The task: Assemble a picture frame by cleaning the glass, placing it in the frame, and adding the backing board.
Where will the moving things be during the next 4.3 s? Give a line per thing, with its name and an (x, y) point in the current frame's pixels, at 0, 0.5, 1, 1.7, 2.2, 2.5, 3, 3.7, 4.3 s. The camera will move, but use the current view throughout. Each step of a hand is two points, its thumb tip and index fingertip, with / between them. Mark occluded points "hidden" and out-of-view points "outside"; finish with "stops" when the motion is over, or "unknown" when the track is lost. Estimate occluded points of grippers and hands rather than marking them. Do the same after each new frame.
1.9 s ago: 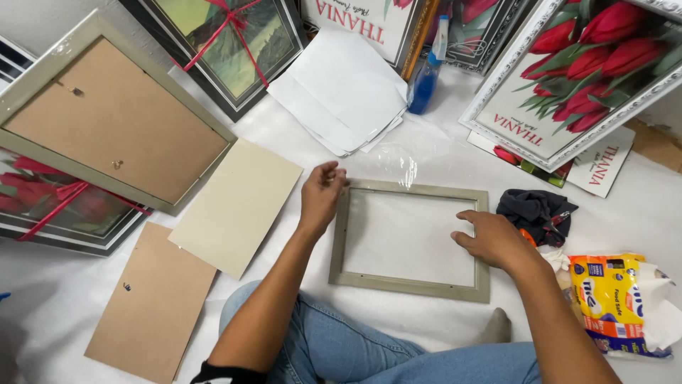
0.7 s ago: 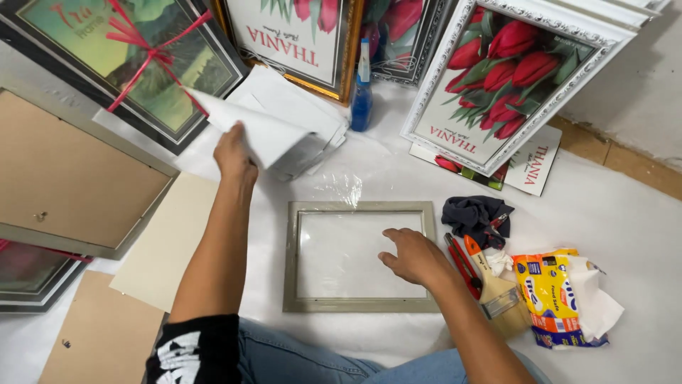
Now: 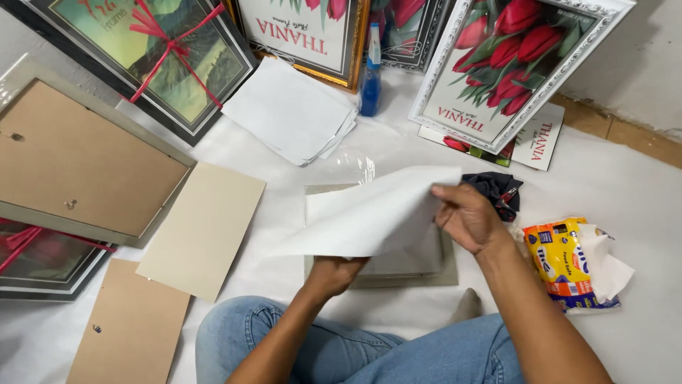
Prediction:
white paper sheet: (373, 215) (376, 232) (360, 213) (374, 221) (375, 210) (369, 213) (372, 206) (367, 195) (381, 224)
left hand: (359, 229)/(350, 222) (298, 194)/(305, 192) (299, 197)/(303, 196) (303, 194)/(308, 207) (303, 191)/(309, 203) (300, 190)/(307, 202) (307, 191)/(312, 202) (299, 185)/(316, 196) (351, 199)/(365, 228)
right hand: (429, 183)/(446, 197) (444, 205)/(443, 203) (434, 184)/(428, 180) (451, 169)/(444, 176) (451, 169)/(446, 179) (442, 168)/(439, 182) (450, 169)/(445, 179) (447, 173)/(433, 179) (398, 217)/(393, 220)

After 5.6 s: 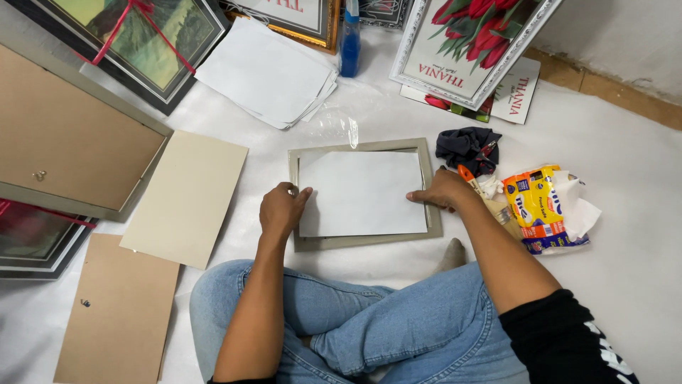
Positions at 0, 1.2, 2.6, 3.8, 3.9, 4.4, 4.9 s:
clear plastic film: (344, 124) (344, 124) (344, 124) (344, 124) (344, 124) (353, 125) (375, 182)
left hand: (307, 192)/(290, 192) (343, 227)/(328, 174) (351, 232)/(328, 174) (333, 157)/(318, 129) (331, 135)/(324, 107) (340, 126)/(341, 97) (365, 175)/(370, 167)
right hand: (411, 198)/(435, 190) (390, 215)/(396, 167) (391, 226)/(388, 164) (386, 198)/(395, 153) (388, 185)/(397, 149) (393, 179)/(401, 155) (380, 183)/(365, 150)

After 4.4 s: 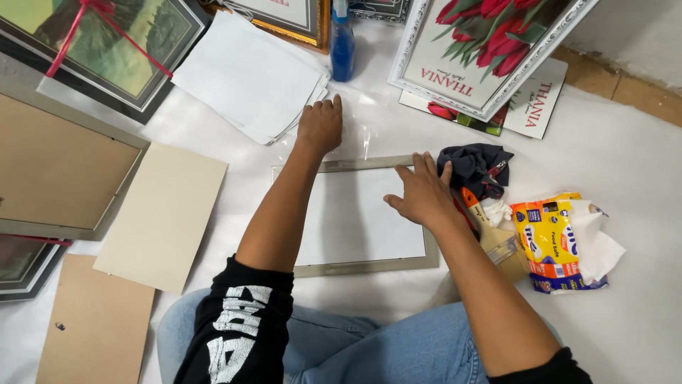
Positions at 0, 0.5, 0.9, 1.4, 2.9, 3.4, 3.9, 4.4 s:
clear plastic film: (346, 133) (363, 215) (354, 239) (355, 244) (350, 219) (352, 220) (349, 221) (346, 213)
left hand: (334, 131)/(335, 98) (356, 200)/(361, 191) (309, 227)/(311, 227) (317, 242)/(321, 238) (341, 217)/(322, 192) (340, 220)/(322, 196) (348, 262)/(346, 214) (342, 278)/(354, 221)
right hand: (389, 198)/(400, 169) (374, 207)/(355, 173) (396, 214)/(388, 215) (414, 231)/(408, 230) (366, 217)/(382, 181) (367, 221)/(385, 179) (389, 252)/(387, 187) (419, 200)/(439, 192)

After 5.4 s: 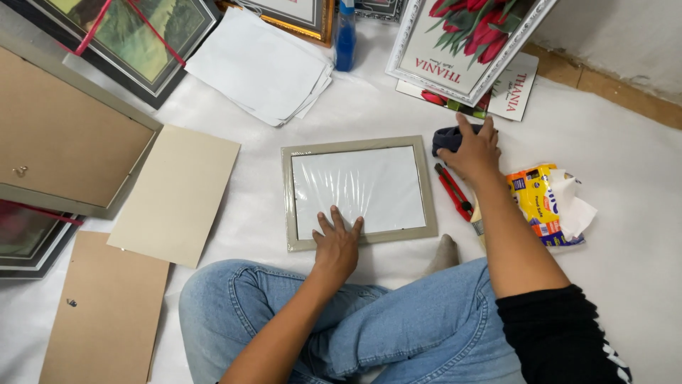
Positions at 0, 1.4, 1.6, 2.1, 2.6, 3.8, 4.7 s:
clear plastic film: (348, 192) (361, 198) (360, 197) (348, 198) (347, 197) (353, 195) (353, 195)
dark cleaning cloth: (458, 142) (273, 221) (276, 238) (373, 245) (416, 181) (506, 180) (506, 180)
left hand: (347, 247)/(358, 218) (368, 237)/(359, 233) (367, 239)/(359, 234) (353, 243)/(358, 222) (353, 244)/(357, 225) (366, 252)/(359, 229) (101, 349)/outside
right hand: (438, 149)/(460, 115) (287, 221)/(285, 216) (280, 233)/(277, 225) (386, 250)/(385, 244) (426, 180)/(427, 174) (419, 206)/(424, 184) (395, 223)/(391, 201)

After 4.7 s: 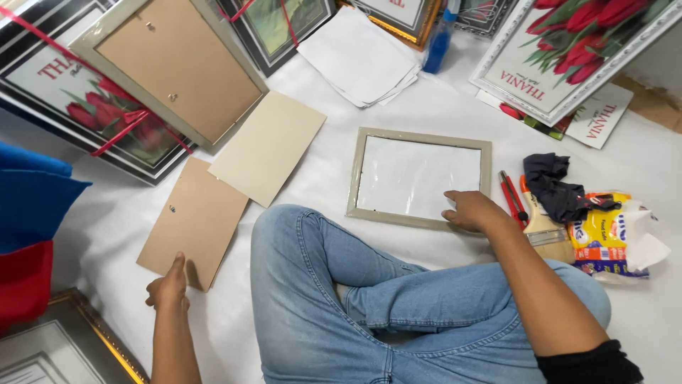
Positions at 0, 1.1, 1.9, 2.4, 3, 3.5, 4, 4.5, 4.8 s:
grey-beige picture frame: (420, 180) (420, 180) (420, 180) (423, 175) (437, 105) (423, 180) (420, 185) stops
brown backing board: (194, 224) hidden (477, 90) (497, 89) (565, 69) (513, 92) (463, 148) (404, 116) (418, 113)
right hand: (449, 212)/(448, 194) (465, 166)/(472, 140) (551, 107)/(551, 107) (569, 108)/(564, 112) (613, 113)/(600, 111) (584, 114)/(582, 117) (526, 123)/(530, 114) (478, 137)/(488, 126) (470, 139)/(486, 122)

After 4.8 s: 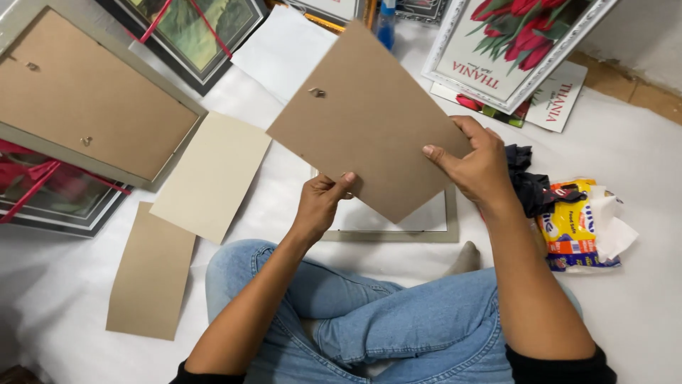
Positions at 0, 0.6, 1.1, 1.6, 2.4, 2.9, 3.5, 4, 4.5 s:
brown backing board: (368, 123) (377, 159) (382, 159) (392, 164) (395, 173) (396, 181) (393, 187) (389, 193) (387, 194)
left hand: (352, 175)/(355, 177) (296, 165)/(276, 141) (377, 225)/(370, 190) (401, 266)/(405, 228) (402, 266)/(402, 235) (402, 265)/(401, 236) (350, 189)/(347, 189) (324, 195)/(311, 194) (322, 199)/(313, 194)
right hand: (423, 152)/(438, 130) (410, 148)/(410, 137) (404, 152)/(399, 138) (396, 152)/(386, 136) (399, 159)/(387, 141) (401, 174)/(392, 142) (400, 178)/(388, 149) (395, 182)/(388, 153) (394, 181)/(388, 153)

